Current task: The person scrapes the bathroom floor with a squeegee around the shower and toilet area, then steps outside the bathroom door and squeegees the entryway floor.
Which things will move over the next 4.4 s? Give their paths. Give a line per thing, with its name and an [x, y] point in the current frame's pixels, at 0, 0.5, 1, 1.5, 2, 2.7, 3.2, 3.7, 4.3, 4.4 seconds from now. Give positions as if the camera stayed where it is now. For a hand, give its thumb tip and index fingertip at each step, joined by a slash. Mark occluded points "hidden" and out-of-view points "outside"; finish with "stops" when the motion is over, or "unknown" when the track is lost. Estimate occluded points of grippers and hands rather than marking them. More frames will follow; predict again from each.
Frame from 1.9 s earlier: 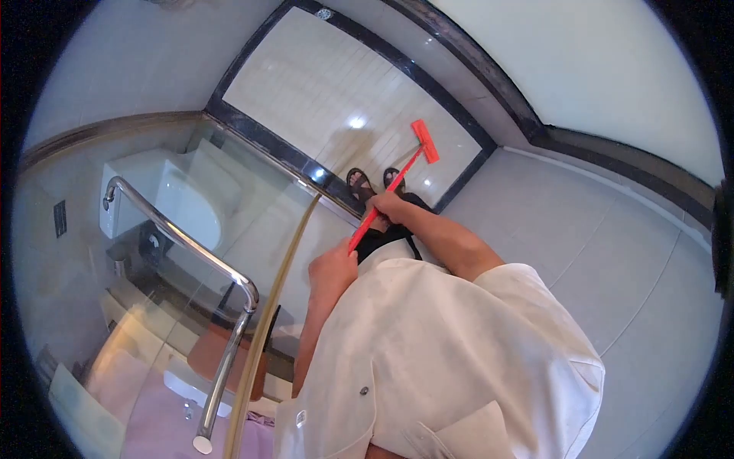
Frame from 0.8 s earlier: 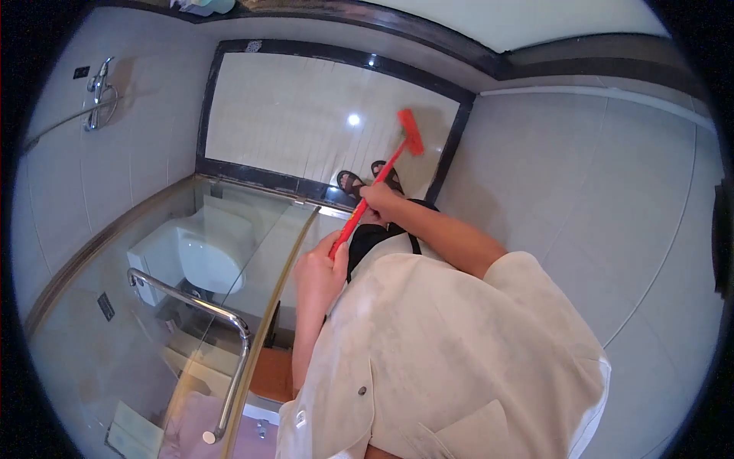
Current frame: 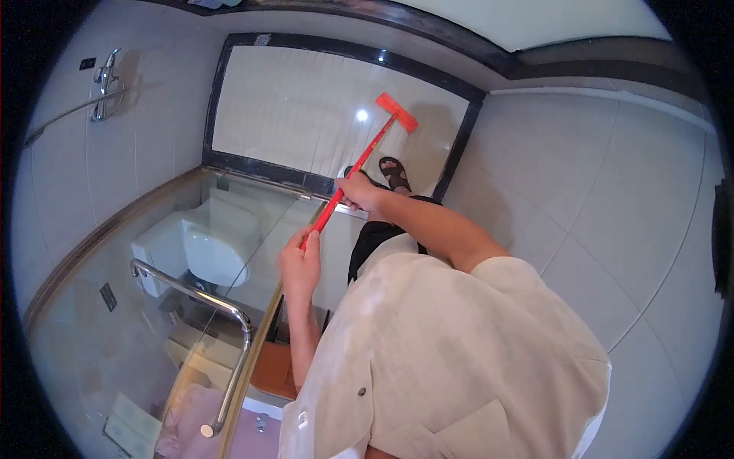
red long-handled floor squeegee: [359, 164] [337, 191] [344, 167] [306, 195] [336, 200] [389, 185] [354, 200] [365, 193] [366, 198] [364, 199]
left hand: [314, 233]/[313, 229] [333, 280]/[333, 281] [333, 250]/[336, 250] [323, 276]/[316, 267] [331, 289]/[323, 270] [349, 268]/[342, 259] [340, 268]/[337, 256] [347, 262]/[345, 250] [344, 266]/[344, 255] [339, 266]/[340, 255]
right hand: [337, 183]/[341, 195] [329, 226]/[339, 233] [334, 195]/[340, 204] [305, 223]/[313, 229] [328, 230]/[336, 235] [375, 199]/[377, 205] [349, 219]/[352, 222] [354, 210]/[362, 217] [353, 212]/[361, 222] [350, 212]/[357, 222]

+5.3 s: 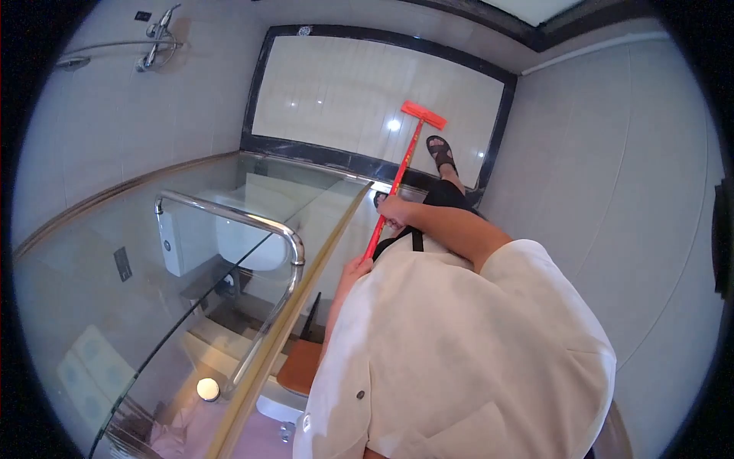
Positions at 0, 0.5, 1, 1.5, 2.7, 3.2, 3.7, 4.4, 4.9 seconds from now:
red long-handled floor squeegee: [399, 177] [393, 189] [400, 191] [439, 184] [452, 222] [385, 229] [422, 242] [373, 240] [417, 253]
left hand: [371, 258]/[376, 257] [363, 260]/[368, 262] [374, 272]/[377, 272] [424, 257]/[420, 265] [417, 290]/[407, 292] [369, 311]/[368, 314] [381, 307]/[372, 303] [357, 315]/[353, 317] [366, 306]/[357, 301]
right hand: [378, 209]/[379, 217] [369, 212]/[369, 217] [374, 227]/[375, 235] [411, 217]/[413, 219] [418, 246]/[416, 253] [367, 265]/[371, 273] [392, 258]/[391, 268] [354, 266]/[357, 273] [385, 261]/[381, 269]

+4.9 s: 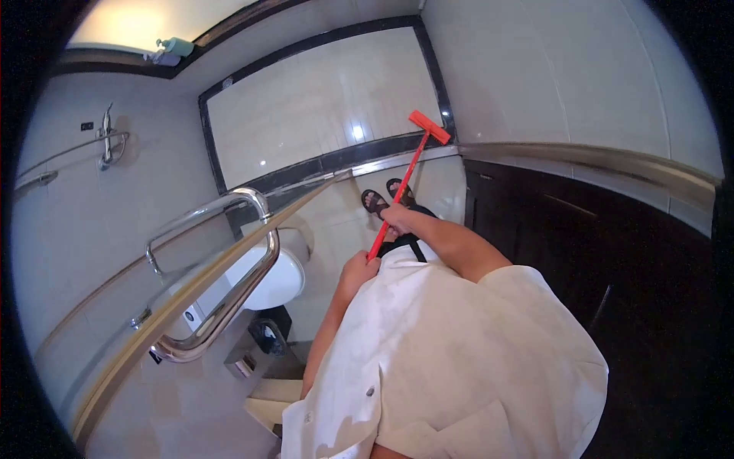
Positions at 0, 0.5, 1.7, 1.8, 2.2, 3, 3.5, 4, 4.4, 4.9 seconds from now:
red long-handled floor squeegee: [404, 185] [361, 193] [396, 240] [398, 247] [393, 259] [415, 241] [409, 248] [414, 248] [418, 241] [419, 213]
left hand: [378, 259]/[369, 262] [380, 270]/[379, 278] [348, 311]/[343, 308] [349, 311]/[344, 308] [338, 320]/[336, 313] [372, 301]/[368, 292] [374, 311]/[366, 306] [378, 317]/[372, 308] [377, 319]/[372, 305] [399, 279]/[395, 271]
right hand: [382, 213]/[382, 223] [357, 229]/[366, 235] [371, 255]/[374, 263] [373, 257]/[375, 265] [362, 273]/[359, 280] [391, 247]/[386, 250] [383, 265]/[382, 272] [388, 266]/[388, 275] [392, 260]/[391, 268] [402, 229]/[402, 235]

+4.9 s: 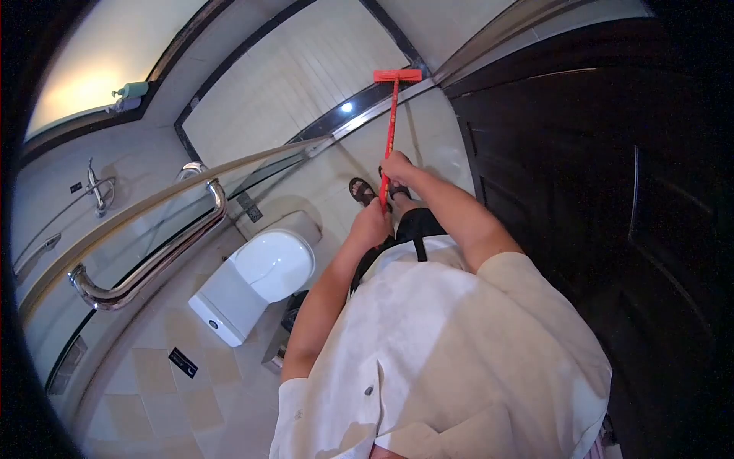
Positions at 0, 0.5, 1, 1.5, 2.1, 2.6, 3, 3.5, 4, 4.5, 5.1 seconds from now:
red long-handled floor squeegee: [390, 138] [377, 160] [345, 183] [347, 187] [363, 169] [339, 184] [363, 187] [319, 223] [334, 214] [361, 216] [354, 231]
left hand: [386, 213]/[380, 206] [364, 247]/[359, 234] [358, 265]/[353, 255] [356, 274]/[353, 264] [372, 246]/[371, 237] [359, 255]/[360, 249] [347, 272]/[349, 259] [310, 305]/[310, 291] [315, 293]/[319, 280] [332, 292]/[336, 282] [331, 309]/[329, 296]
right hand: [381, 162]/[384, 169] [365, 191]/[367, 198] [346, 215]/[350, 221] [348, 221]/[351, 227] [357, 195]/[363, 203] [340, 208]/[346, 212] [352, 216]/[355, 221] [312, 253]/[315, 259] [325, 237]/[326, 245] [349, 241]/[349, 248] [337, 256]/[338, 263]

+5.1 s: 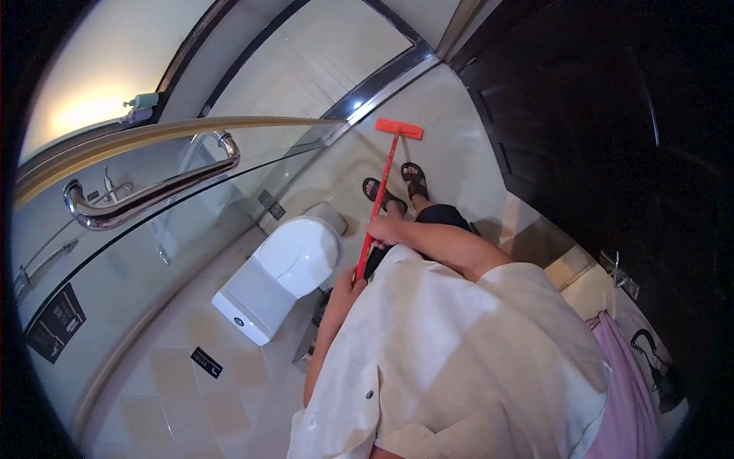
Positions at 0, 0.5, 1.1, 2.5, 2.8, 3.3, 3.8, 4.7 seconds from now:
red long-handled floor squeegee: [380, 195] [396, 173] [350, 196] [268, 241] [288, 210] [327, 165] [310, 162] [287, 205]
left hand: [361, 278]/[359, 266] [395, 258]/[392, 241] [372, 274]/[368, 250] [276, 276]/[284, 265] [312, 220]/[325, 223] [318, 189]/[334, 186] [319, 198]/[333, 197] [309, 213]/[319, 209]
right hand: [364, 228]/[366, 235] [384, 205]/[386, 211] [349, 217]/[355, 220] [293, 243]/[299, 243] [316, 208]/[324, 207] [384, 138]/[397, 138] [361, 115]/[371, 104] [321, 195]/[332, 198]

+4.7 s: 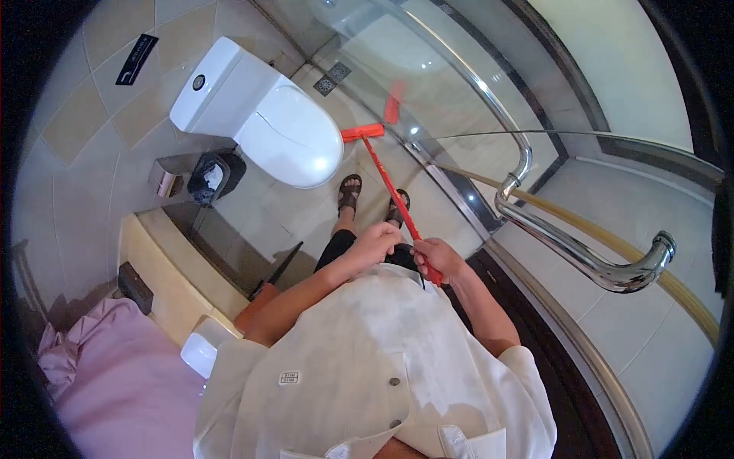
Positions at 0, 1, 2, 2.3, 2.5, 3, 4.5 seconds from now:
red long-handled floor squeegee: [396, 197] [332, 154] [372, 205] [378, 209] [381, 212] [426, 261] [421, 268]
left hand: [399, 234]/[400, 238] [311, 193]/[315, 172] [357, 257]/[353, 248] [354, 252]/[352, 248] [348, 250]/[348, 249] [387, 284]/[396, 277] [383, 274]/[386, 262]
right hand: [416, 243]/[415, 255] [327, 167]/[321, 177] [359, 215]/[357, 217] [360, 210]/[358, 215] [357, 211]/[355, 217] [404, 247]/[400, 247] [394, 243]/[387, 248]

